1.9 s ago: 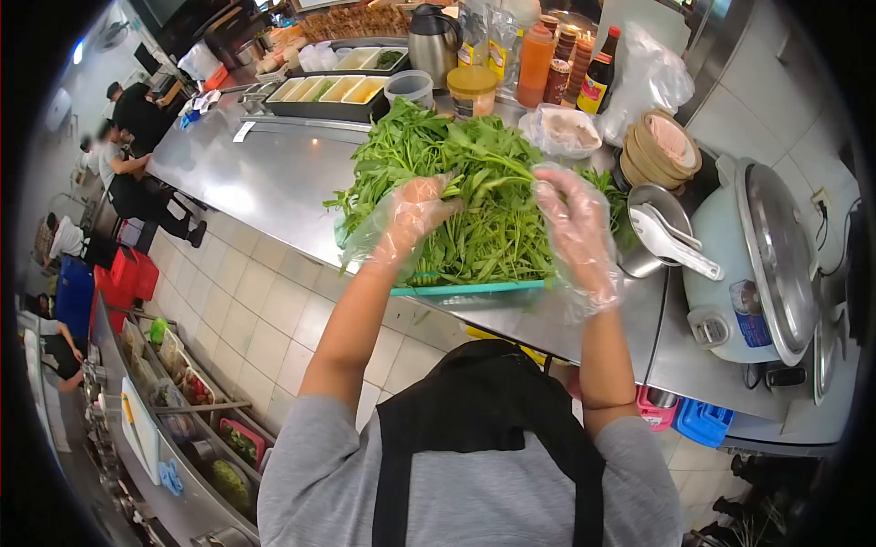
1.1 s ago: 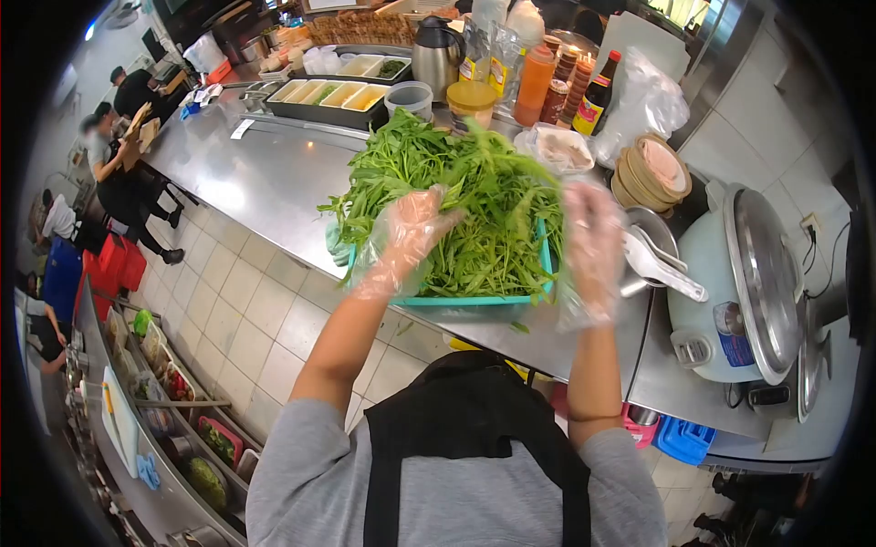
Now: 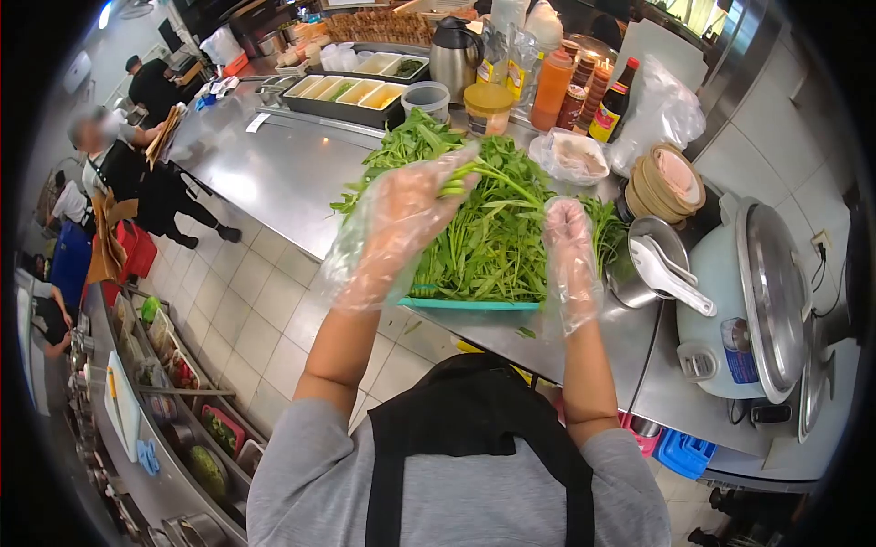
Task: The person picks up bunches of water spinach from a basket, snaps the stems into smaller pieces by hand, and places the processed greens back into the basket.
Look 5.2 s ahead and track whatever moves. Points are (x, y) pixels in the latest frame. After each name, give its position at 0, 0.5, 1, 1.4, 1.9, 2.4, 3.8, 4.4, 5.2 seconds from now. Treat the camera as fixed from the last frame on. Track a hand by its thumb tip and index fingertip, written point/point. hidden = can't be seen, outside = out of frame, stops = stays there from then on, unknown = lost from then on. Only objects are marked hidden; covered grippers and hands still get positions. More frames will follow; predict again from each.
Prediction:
bunch of water spinach: (424, 189) (442, 200) (458, 218) (468, 226) (436, 200) (454, 182) (430, 141) (410, 167) (415, 207)
water spinach stalk: (495, 175) (502, 210) (486, 170) (502, 166) (543, 145) (466, 206) hidden hidden hidden
left hand: (466, 176)/(467, 156) (475, 214)/(492, 197) (500, 233)/(503, 197) (515, 240)/(521, 214) (498, 209)/(488, 188) (501, 177)/(496, 190) (463, 142)/(452, 140) (439, 149)/(419, 136) (458, 209)/(481, 167)
right hand: (549, 210)/(547, 208) (529, 225)/(531, 223) (537, 217)/(526, 207) (536, 224)/(526, 211) (574, 206)/(562, 207) (520, 198)/(513, 186) (487, 224)/(490, 208) (489, 195)/(495, 191) (495, 216)/(500, 212)

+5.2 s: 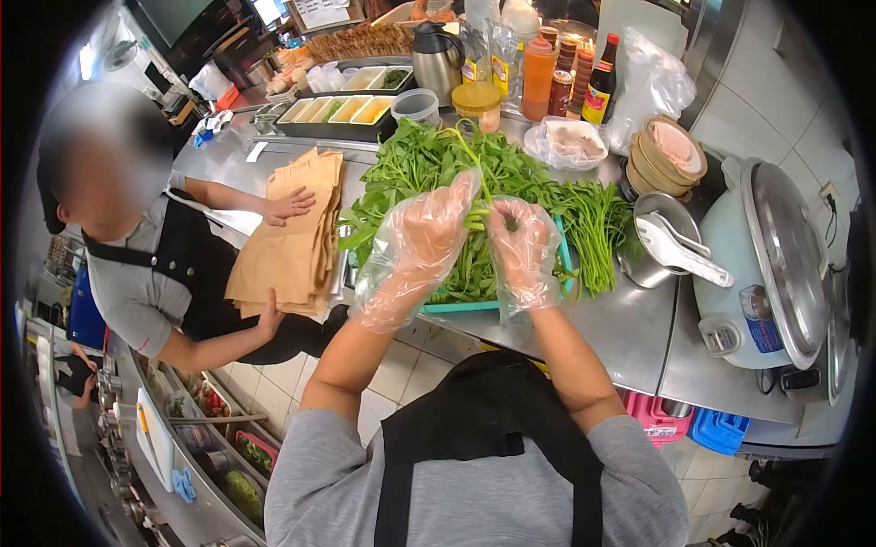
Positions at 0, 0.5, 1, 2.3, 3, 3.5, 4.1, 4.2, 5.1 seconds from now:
bunch of water spinach: (411, 216) (418, 210) (424, 200) (393, 211) (424, 203) (419, 198) (403, 223) (394, 223) (403, 224)
water spinach stalk: (468, 150) (467, 160) (483, 155) (468, 206) hidden hidden hidden hidden hidden
left hand: (454, 212)/(468, 168) (477, 204)/(472, 194) (474, 197)/(477, 156) (433, 216)/(454, 186) (468, 221)/(468, 194) (463, 194)/(467, 166) (447, 233)/(434, 227) (442, 232)/(434, 227) (460, 212)/(437, 196)
right hand: (491, 214)/(496, 209) (493, 218)/(496, 212) (494, 216)/(494, 215) (503, 224)/(512, 200) (502, 212)/(491, 201) (530, 170)/(521, 173) (499, 251)/(496, 247) (493, 252)/(491, 247) (506, 230)/(509, 224)

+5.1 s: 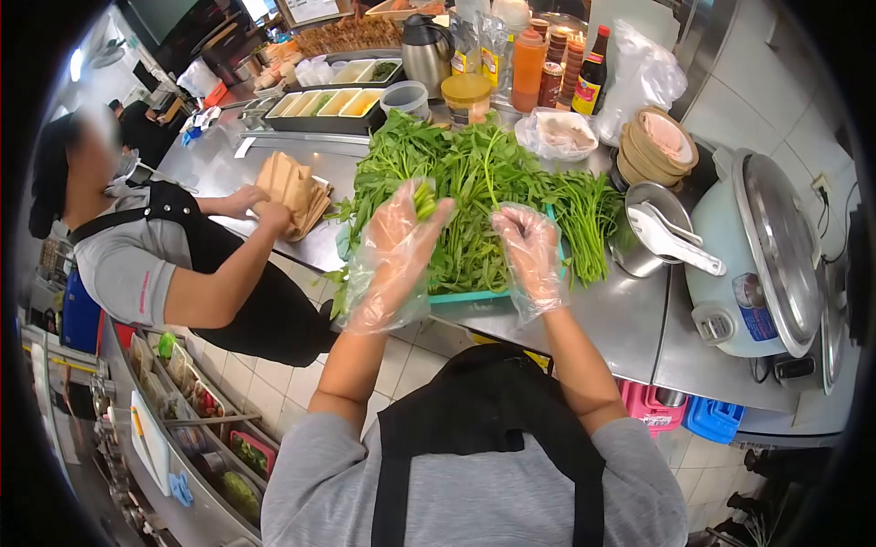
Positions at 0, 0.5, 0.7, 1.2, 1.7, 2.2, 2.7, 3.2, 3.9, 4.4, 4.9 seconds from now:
bunch of water spinach: (394, 213) (403, 195) (402, 204) (409, 208) (410, 203) (369, 165) (389, 177) (408, 199) (401, 200) (402, 197) (412, 195)
water spinach stalk: (487, 167) (467, 175) (471, 192) (476, 203) (474, 206) hidden hidden hidden hidden hidden hidden
left hand: (451, 200)/(428, 186) (458, 183)/(447, 171) (461, 192)/(453, 181) (456, 207)/(462, 179) (465, 205)/(463, 177) (394, 149)/(399, 142) (424, 164)/(415, 159) (479, 201)/(465, 180) (470, 194)/(456, 179) (467, 191)/(450, 180) (460, 190)/(446, 179)
right hand: (498, 219)/(500, 213) (505, 221)/(506, 211) (501, 225)/(502, 216) (507, 232)/(508, 222) (507, 233)/(503, 222) (476, 233)/(475, 214) (552, 343)/(552, 337) (551, 396)/(543, 392) (545, 386)/(539, 381) (566, 400)/(555, 388) (574, 429)/(567, 402)

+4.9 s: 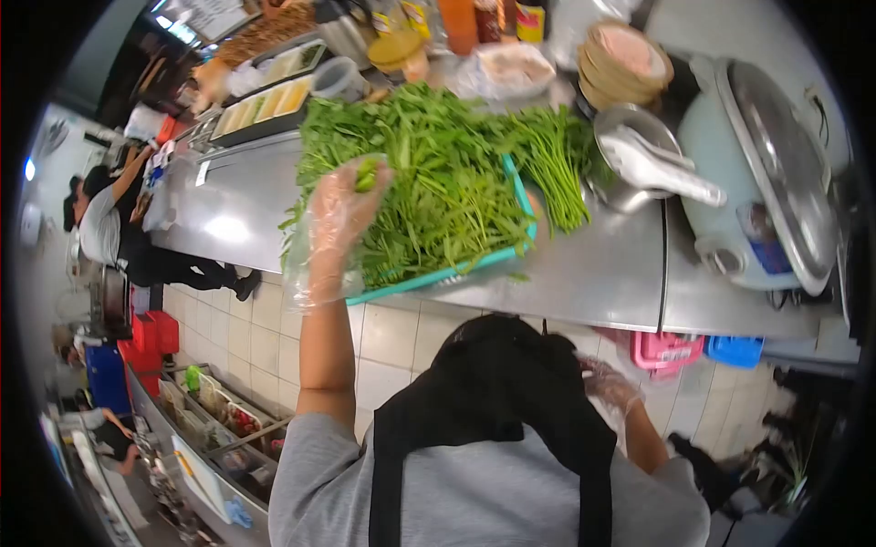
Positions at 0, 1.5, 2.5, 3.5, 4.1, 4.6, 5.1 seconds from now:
bunch of water spinach: (339, 191) (362, 187) (306, 188) (325, 193) (328, 183) (325, 180) (306, 188)
water spinach stalk: hidden hidden (372, 116) (370, 113) (375, 112) (381, 85) (394, 172)
left hand: (388, 171)/(373, 162) (412, 169)/(400, 157) (351, 155)/(345, 140) (382, 161)/(377, 148) (387, 142)/(373, 125) (385, 149)/(374, 136) (361, 177)/(374, 159)
right hand: (584, 386)/(573, 358) (577, 356)/(572, 353) (412, 174)/(418, 171) (416, 174)/(415, 174) (426, 158)/(422, 168) (416, 166)/(412, 160) (427, 160)/(434, 164)

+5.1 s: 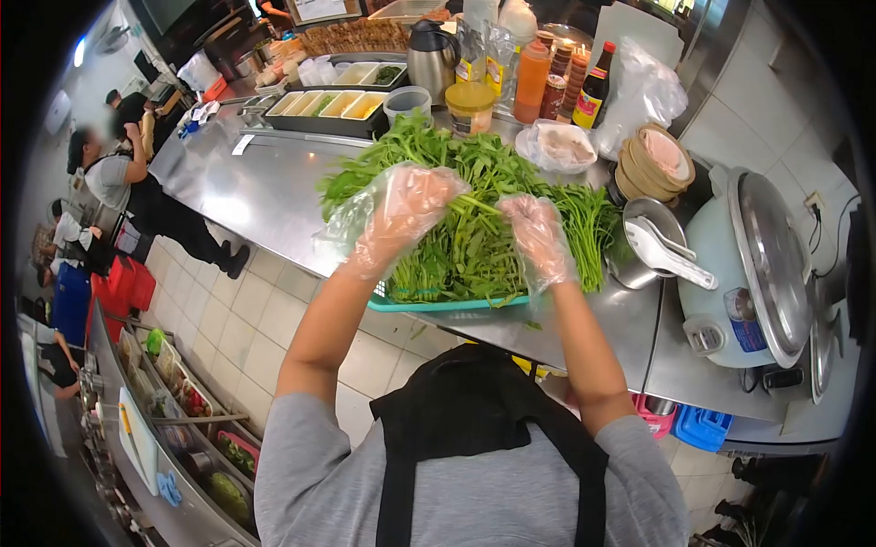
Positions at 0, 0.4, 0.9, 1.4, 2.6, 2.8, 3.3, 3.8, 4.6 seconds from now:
bunch of water spinach: (390, 189) (382, 200) (401, 182) (391, 180) (386, 201) (383, 197) (382, 203) (400, 227) (424, 220)
water spinach stalk: hidden hidden hidden hidden hidden hidden (462, 197) (479, 179) hidden
left hand: (442, 197)/(460, 186) (434, 207)/(457, 186) (461, 188)/(472, 147) (458, 182)/(453, 161) (449, 191)/(409, 177) (449, 188)/(402, 172) (443, 181)/(411, 180) (465, 228)/(451, 210) (478, 210)/(471, 181)
right hand: (504, 200)/(504, 206) (474, 207)/(472, 194) (502, 154)/(494, 156) (501, 247)/(500, 238) (506, 223)/(512, 214) (465, 229)/(473, 227) (480, 227)/(485, 214) (513, 197)/(529, 166) (500, 202)/(492, 185)

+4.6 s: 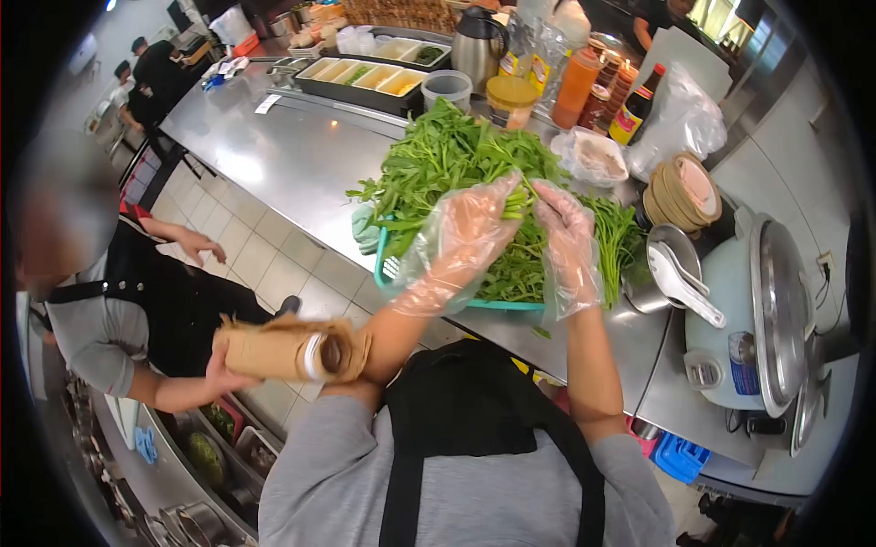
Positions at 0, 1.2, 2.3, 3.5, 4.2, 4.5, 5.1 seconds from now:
bunch of water spinach: (458, 212) (452, 205) (429, 188) (433, 190) (449, 195) (439, 185) (413, 177)
water spinach stalk: hidden hidden hidden (513, 127) (485, 160) (506, 157) (505, 201)
left hand: (516, 211)/(514, 180) (512, 219)/(539, 185) (499, 191)/(488, 182) (494, 186)/(496, 150) (506, 210)/(509, 183) (503, 184)/(494, 167) (472, 203)/(496, 185)
right hand: (537, 207)/(532, 188) (558, 218)/(551, 200) (505, 182)/(506, 178) (531, 176)/(533, 166) (532, 208)/(526, 190) (537, 203)/(528, 198) (536, 209)/(531, 212)

